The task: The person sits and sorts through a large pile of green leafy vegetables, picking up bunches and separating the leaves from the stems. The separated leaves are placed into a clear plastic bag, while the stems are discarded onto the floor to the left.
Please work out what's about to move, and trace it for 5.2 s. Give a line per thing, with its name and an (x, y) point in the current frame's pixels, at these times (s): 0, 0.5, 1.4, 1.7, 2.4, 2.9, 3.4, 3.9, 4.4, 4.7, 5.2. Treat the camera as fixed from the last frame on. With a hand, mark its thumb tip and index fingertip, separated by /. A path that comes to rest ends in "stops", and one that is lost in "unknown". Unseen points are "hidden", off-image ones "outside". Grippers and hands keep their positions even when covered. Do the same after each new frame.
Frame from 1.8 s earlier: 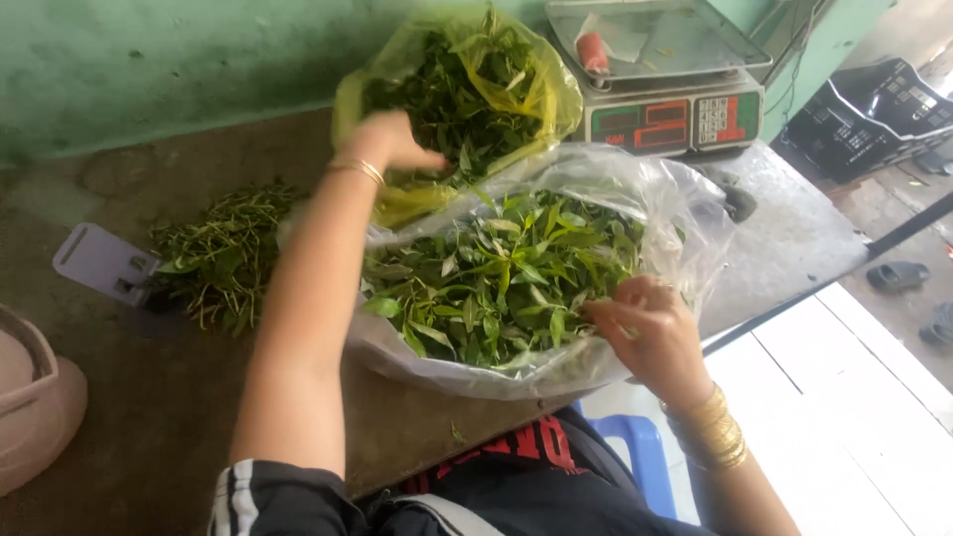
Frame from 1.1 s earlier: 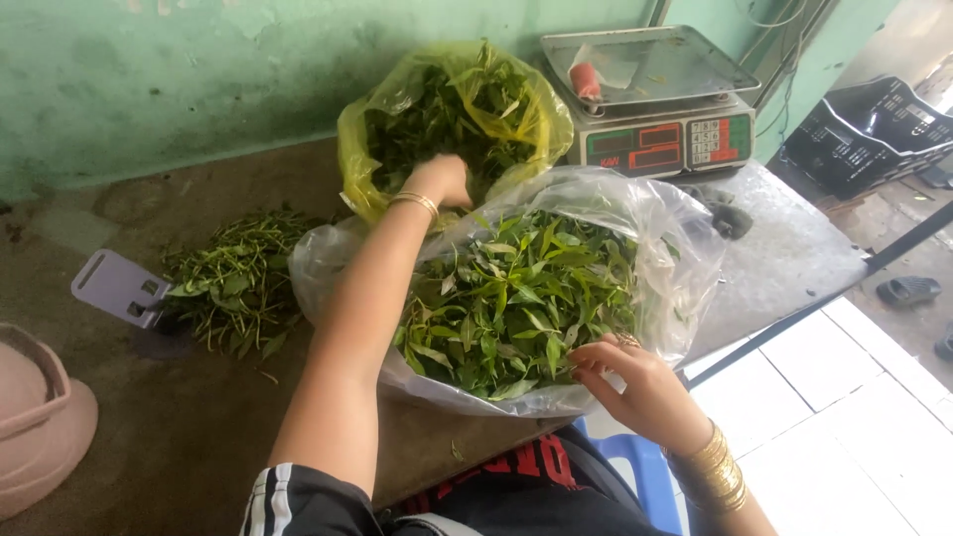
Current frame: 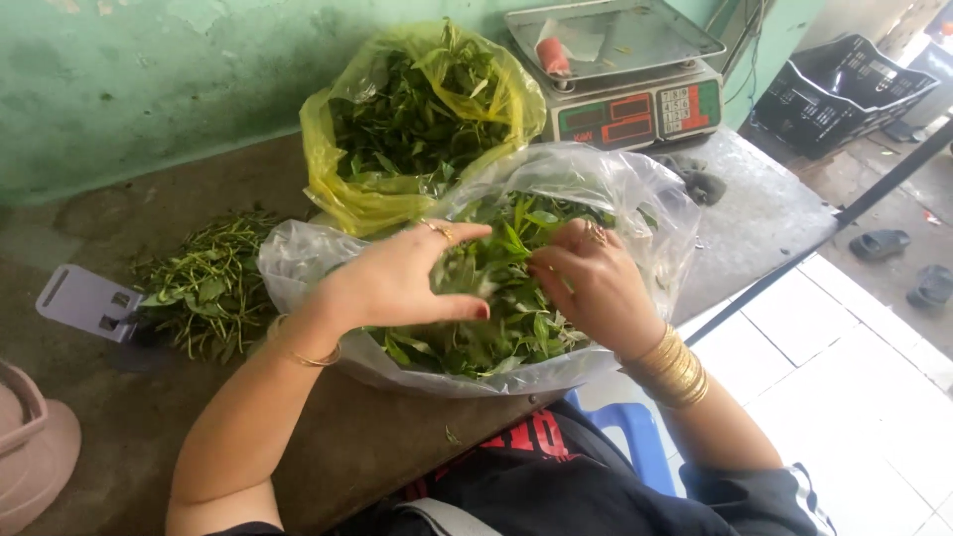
small leafy green sprig: (474, 271) (464, 252) (484, 256) (462, 249) (497, 289) (451, 268) (485, 287) (204, 239) hidden hidden hidden
left hand: (500, 300)/(487, 232) (447, 240)/(445, 247) (474, 254)/(480, 249) (449, 253)/(465, 250) (495, 294)/(493, 282) (420, 246)/(454, 271) (476, 287)/(476, 288) (193, 233)/(205, 239) (261, 176)/(284, 161) (361, 234)/(381, 238) (368, 240)/(361, 254)
right hand: (537, 266)/(534, 267) (498, 260)/(493, 258) (486, 259)/(477, 262) (526, 249)/(516, 242) (513, 290)/(505, 289) (469, 342)/(472, 334) (493, 292)/(483, 287) (498, 292)/(483, 313) (423, 132)/(409, 142) (401, 138)/(395, 142) (417, 149)/(411, 142)

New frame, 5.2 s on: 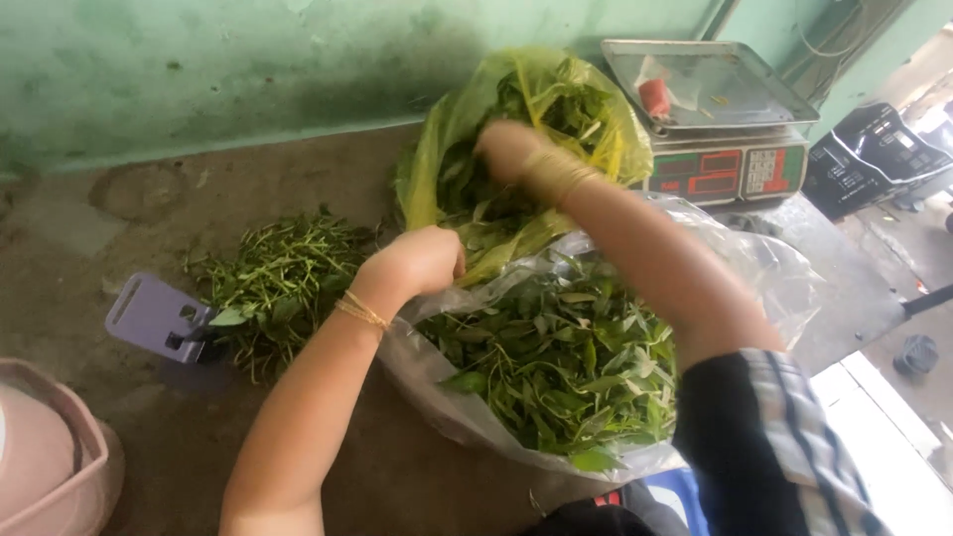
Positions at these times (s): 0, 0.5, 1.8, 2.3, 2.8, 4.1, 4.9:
yellow plastic bag of greens: (515, 156) (509, 162) (524, 159) (570, 169) stops
bunch of leafy green stems: (491, 167) (539, 137) (571, 104) (622, 302) (610, 329) (599, 329) (607, 324)
left hand: (449, 268)/(442, 283) (420, 266)/(460, 270) (458, 242)/(474, 251) (618, 327)/(613, 295) (597, 304)/(605, 297) (606, 313)/(599, 312) (615, 297)/(618, 297)
right hand: (495, 170)/(489, 161) (568, 152)/(569, 159) (606, 99)/(599, 102) (620, 292)/(610, 265) (635, 314)/(623, 302) (643, 297)/(638, 282) (623, 320)/(622, 323)

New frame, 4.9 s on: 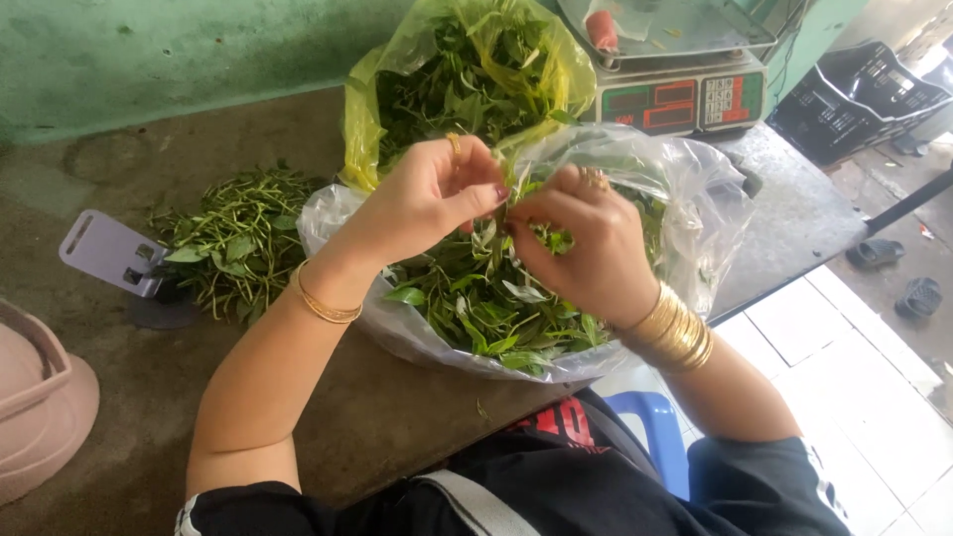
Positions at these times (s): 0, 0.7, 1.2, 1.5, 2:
bunch of leafy green stems: (500, 223) (462, 132) hidden hidden hidden
thin leafy green stem: hidden (517, 237) (517, 237) (521, 231) (516, 206)
left hand: (500, 192)/(508, 195) (432, 161)/(436, 172) (352, 141)/(330, 119) (498, 232)/(513, 214) (495, 209)/(505, 195)
right hand: (517, 220)/(517, 222) (580, 164)/(573, 172) (569, 277)/(551, 268) (561, 293)/(555, 287) (527, 210)/(510, 201)

